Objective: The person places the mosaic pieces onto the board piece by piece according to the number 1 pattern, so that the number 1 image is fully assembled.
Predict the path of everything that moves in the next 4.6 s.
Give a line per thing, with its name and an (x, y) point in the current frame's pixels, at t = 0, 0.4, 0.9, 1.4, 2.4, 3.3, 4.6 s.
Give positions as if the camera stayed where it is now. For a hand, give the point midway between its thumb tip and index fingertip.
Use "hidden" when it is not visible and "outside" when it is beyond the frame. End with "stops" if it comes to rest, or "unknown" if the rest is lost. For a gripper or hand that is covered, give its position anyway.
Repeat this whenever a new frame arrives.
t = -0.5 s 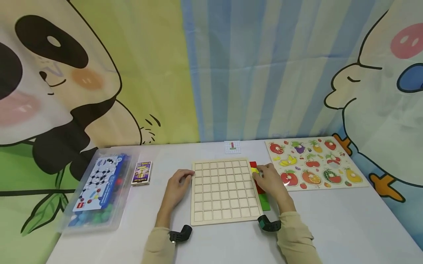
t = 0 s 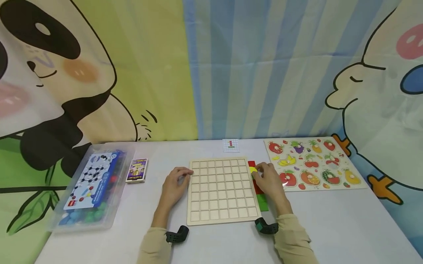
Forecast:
yellow mosaic tile: (253, 169) (253, 170) (248, 169) (226, 171) (215, 171) stops
right hand: (253, 171) (256, 170) (248, 166) (227, 169) (213, 168) (223, 168) (253, 163)

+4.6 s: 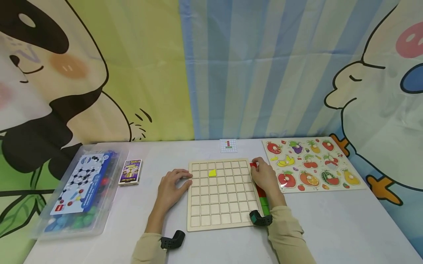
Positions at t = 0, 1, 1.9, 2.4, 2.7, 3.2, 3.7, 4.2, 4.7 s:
red square mosaic tile: (254, 165) (254, 166) (228, 171) (221, 173) stops
right hand: (251, 164) (252, 165) (228, 168) (219, 171) (219, 170) (218, 172) (221, 169) (239, 178) (258, 188)

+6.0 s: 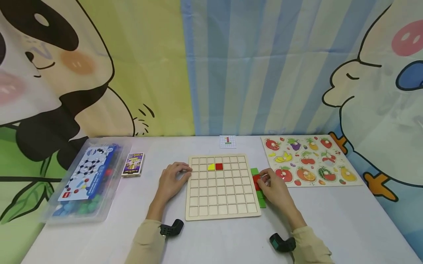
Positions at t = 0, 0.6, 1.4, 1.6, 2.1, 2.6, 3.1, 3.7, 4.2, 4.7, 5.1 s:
red square mosaic tile: (256, 178) (256, 177) (236, 177) (229, 175) (221, 173) stops
left hand: (189, 173) (187, 164) stops
right hand: (258, 179) (257, 176) (236, 176) (230, 174) (221, 170) (219, 173) (220, 175) (224, 181) (246, 179) (256, 182) (257, 187)

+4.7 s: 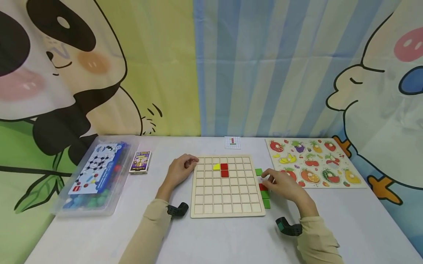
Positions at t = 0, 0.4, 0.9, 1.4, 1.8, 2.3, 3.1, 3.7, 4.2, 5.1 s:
red square mosaic tile: (263, 187) (263, 187) (263, 187) (263, 187) (263, 181) (252, 180) (229, 180) (225, 181) stops
right hand: (261, 181) (261, 186) (262, 187) (262, 187) (264, 182) (251, 180) (230, 179) (225, 180) (226, 181) (250, 170)

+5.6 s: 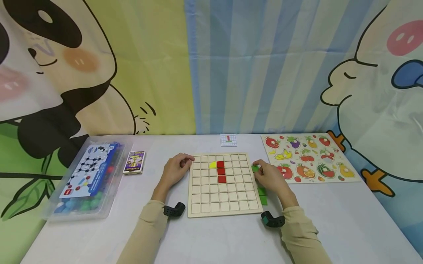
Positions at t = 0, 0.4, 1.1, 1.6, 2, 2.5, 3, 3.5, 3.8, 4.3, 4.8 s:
green square mosaic tile: (255, 169) (255, 168) (255, 169) (245, 169) (231, 174) (219, 181) (214, 186) (214, 186) (214, 186) (214, 187) (218, 179)
right hand: (253, 169) (253, 170) (253, 170) (242, 171) (229, 176) (216, 184) (211, 188) (210, 188) (210, 189) (212, 188) (232, 184)

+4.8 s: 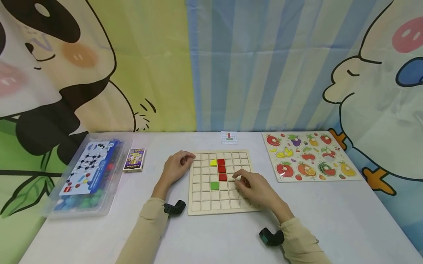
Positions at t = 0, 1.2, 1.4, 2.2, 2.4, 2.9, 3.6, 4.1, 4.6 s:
green square mosaic tile: hidden (264, 189) (266, 189) (270, 188) (265, 187) (254, 184) (239, 177) (229, 176) (227, 178)
left hand: (191, 159) (202, 162) (203, 160) stops
right hand: (233, 182) (261, 193) (263, 192) (269, 186) (264, 184) (253, 183) (238, 176) (228, 176) (226, 177)

